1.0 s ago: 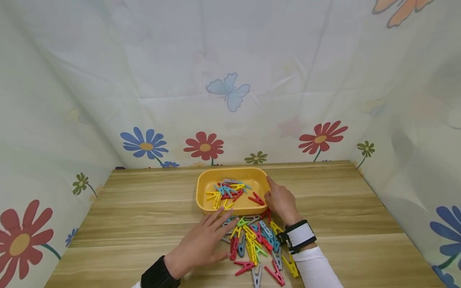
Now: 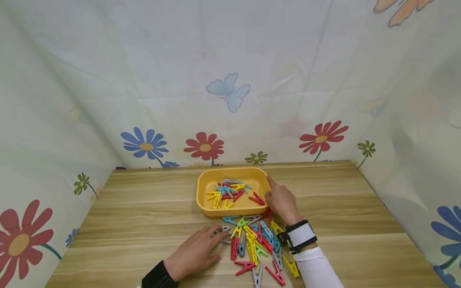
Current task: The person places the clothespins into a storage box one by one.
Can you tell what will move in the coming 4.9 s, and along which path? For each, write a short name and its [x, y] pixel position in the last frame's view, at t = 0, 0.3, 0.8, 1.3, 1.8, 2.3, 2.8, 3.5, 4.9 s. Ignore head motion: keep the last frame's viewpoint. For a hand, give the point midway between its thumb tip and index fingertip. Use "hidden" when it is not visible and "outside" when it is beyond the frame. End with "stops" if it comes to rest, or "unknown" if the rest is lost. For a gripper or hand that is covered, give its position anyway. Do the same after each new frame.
gray clothespin: [224, 235] [221, 249] [220, 254] [219, 253] [219, 252] [217, 233] [231, 197] [240, 181] hidden
left hand: [230, 242] [225, 247] [223, 252] [224, 253] [224, 250] [226, 232] [237, 197] [243, 180] unknown

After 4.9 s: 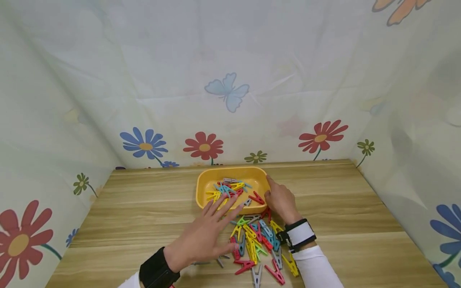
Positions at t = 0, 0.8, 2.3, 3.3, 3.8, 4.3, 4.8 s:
gray clothespin: hidden hidden [206, 274] [215, 220] [226, 191] [231, 180] [235, 181]

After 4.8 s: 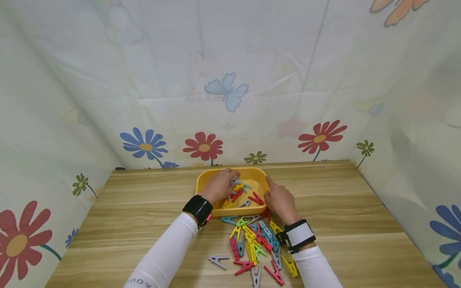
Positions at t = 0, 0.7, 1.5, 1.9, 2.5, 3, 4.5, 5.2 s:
gray clothespin: [217, 261] [217, 261] [217, 261] [217, 261] [221, 266] [217, 278] [231, 187] [236, 183]
left hand: [242, 180] [246, 183] [238, 228] [236, 252] [228, 266] [226, 277] [240, 185] [242, 183]

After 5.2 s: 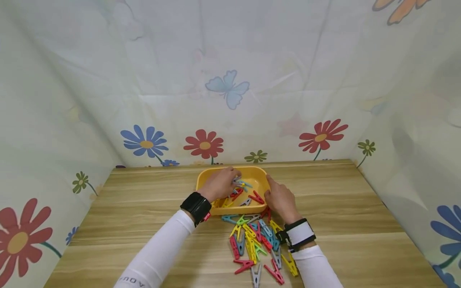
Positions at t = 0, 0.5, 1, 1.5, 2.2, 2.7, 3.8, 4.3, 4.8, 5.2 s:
red clothespin: [234, 247] [234, 247] [234, 247] [234, 247] [235, 256] [229, 275] [229, 213] [242, 185] [247, 177] [250, 183]
left hand: [242, 180] [243, 183] [243, 183] [247, 213] [239, 259] [233, 274] [234, 214] [246, 186] [251, 178] [253, 183]

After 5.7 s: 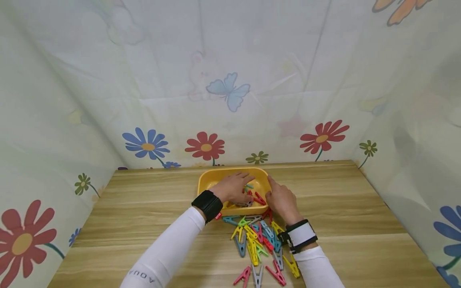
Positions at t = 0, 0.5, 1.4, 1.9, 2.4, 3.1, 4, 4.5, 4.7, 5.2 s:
pinkish-red clothespin: [243, 276] [243, 276] [243, 276] [243, 276] [243, 276] [242, 280] [245, 287] [249, 255] [249, 220] [254, 181]
left hand: [257, 186] [254, 192] [204, 180] stops
right hand: [271, 183] [271, 183] [271, 182] [274, 180] [272, 200] [238, 281] outside [249, 251] [250, 223] [253, 182]

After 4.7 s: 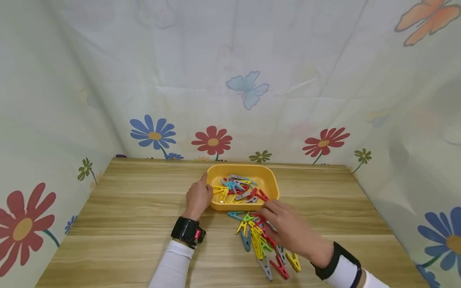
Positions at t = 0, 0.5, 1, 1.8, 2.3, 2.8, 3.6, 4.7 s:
pinkish-red clothespin: [258, 216] [261, 179] [258, 183] stops
right hand: [261, 219] [261, 179] [254, 176] [254, 219] [253, 267] [255, 287] [258, 283] [258, 281]

